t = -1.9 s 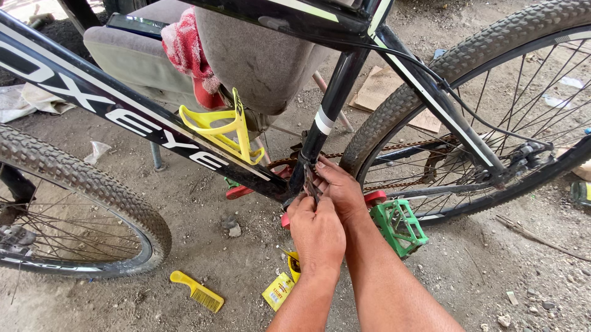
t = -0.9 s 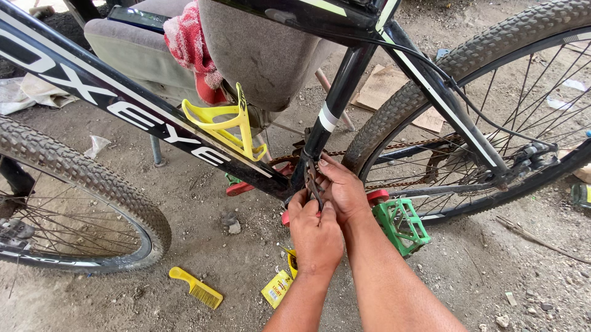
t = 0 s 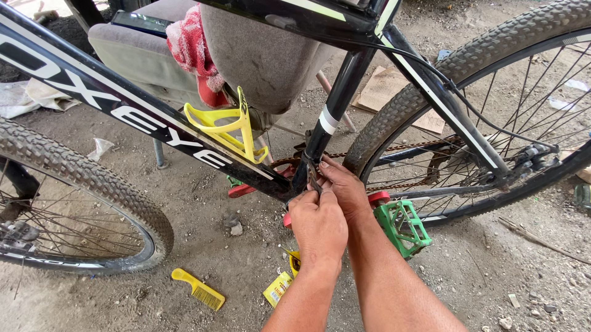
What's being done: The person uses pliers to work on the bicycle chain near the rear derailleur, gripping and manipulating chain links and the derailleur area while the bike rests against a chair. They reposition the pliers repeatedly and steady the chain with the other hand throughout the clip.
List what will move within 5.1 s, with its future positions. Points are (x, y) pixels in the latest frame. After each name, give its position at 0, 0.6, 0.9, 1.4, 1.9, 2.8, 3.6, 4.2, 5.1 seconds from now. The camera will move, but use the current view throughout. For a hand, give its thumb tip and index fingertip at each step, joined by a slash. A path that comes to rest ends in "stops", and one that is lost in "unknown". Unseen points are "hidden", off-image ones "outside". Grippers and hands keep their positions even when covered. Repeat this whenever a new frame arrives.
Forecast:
rusty needle-nose pliers: (313, 179) (317, 183) (302, 186) (299, 150) (298, 151) (303, 180) (312, 183) stops
left hand: (326, 187)/(336, 199) (334, 208)/(335, 204) (315, 204)/(319, 197) (299, 164)/(309, 161) (301, 166)/(310, 158) (312, 196)/(320, 210) (324, 205)/(323, 199) (325, 199)/(327, 206) (320, 200)/(320, 203)

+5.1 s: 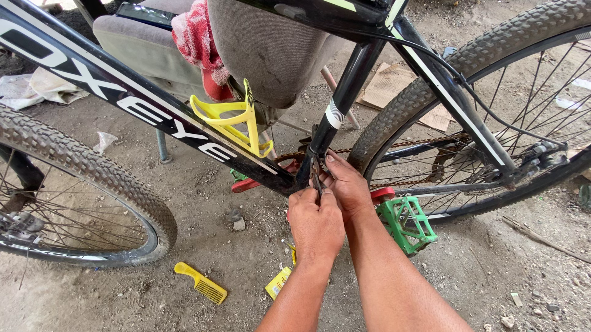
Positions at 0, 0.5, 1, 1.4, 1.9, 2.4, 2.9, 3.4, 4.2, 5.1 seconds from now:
left hand: (326, 193)/(325, 196) (328, 202)/(329, 204) (331, 191)/(340, 200) (331, 182)/(339, 197) (329, 198)/(329, 194) (333, 193)/(339, 200) (329, 189)/(333, 190) (330, 189)/(334, 189) (321, 202)/(322, 198) (330, 182)/(338, 203)

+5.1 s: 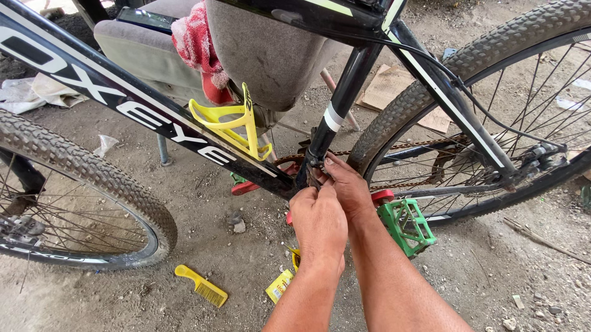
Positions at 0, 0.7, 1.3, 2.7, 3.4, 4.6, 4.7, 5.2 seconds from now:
left hand: (328, 186)/(337, 207) (335, 182)/(343, 199) (336, 187)/(340, 205) (332, 182)/(341, 203) (330, 196)/(339, 197) (329, 203)/(329, 192) (323, 207)/(327, 196) (333, 191)/(344, 195)

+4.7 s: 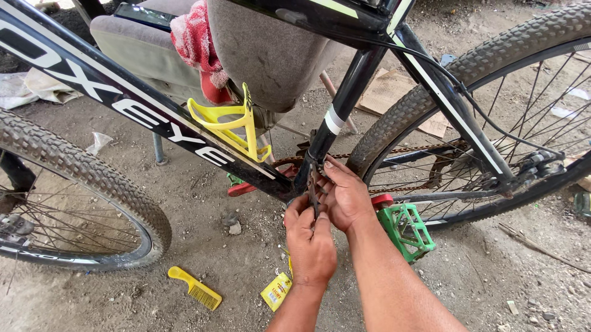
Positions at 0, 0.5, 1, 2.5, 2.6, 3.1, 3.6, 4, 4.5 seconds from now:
left hand: (322, 214)/(326, 203) (333, 199)/(344, 202) (335, 201)/(337, 195) (339, 214)/(335, 216) (334, 219)/(333, 210) (337, 210)/(341, 208) (338, 203)/(341, 204) (332, 194)/(337, 204) (333, 199)/(337, 208)

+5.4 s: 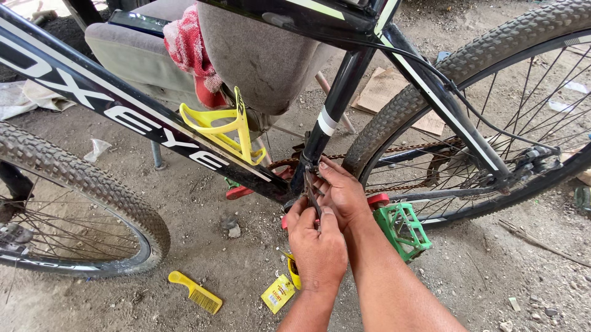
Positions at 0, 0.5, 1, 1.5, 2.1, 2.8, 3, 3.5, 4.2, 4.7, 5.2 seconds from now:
rusty needle-nose pliers: (310, 190) (311, 186) (306, 185) (314, 190) (312, 186) (313, 193) (313, 190) (311, 185) (310, 194) (287, 185) (268, 155)
left hand: (326, 210)/(328, 208) (326, 200)/(326, 196) (317, 213)/(315, 208) (329, 206)/(334, 204) (327, 200)/(328, 199) (325, 213)/(329, 210) (328, 208)/(331, 209) (324, 203)/(325, 197) (310, 219)/(319, 218) (283, 201)/(299, 201) (282, 182)/(286, 173)

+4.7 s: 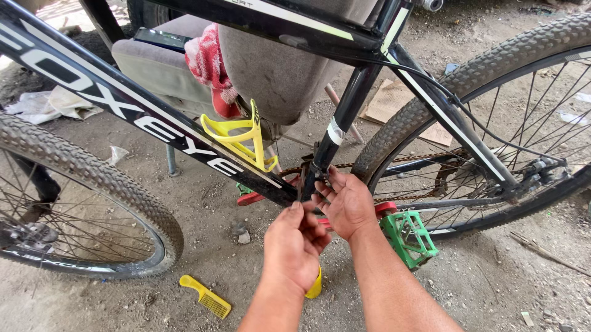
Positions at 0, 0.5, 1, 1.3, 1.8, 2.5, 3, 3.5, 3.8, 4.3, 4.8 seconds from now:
rusty needle-nose pliers: (299, 192) (281, 163) (299, 156) (302, 154) (302, 154) (303, 153) (301, 153) (301, 154) (300, 153) (294, 157) (295, 152)
left hand: (295, 208)/(310, 208) (294, 190)/(298, 181) (310, 169)/(306, 176) (315, 169)/(310, 174) (318, 170)/(314, 174) (320, 171)/(317, 171) (317, 171)/(315, 175) (321, 170)/(319, 178) (320, 171)/(320, 174) (319, 171)/(316, 176) (314, 171)/(313, 167)

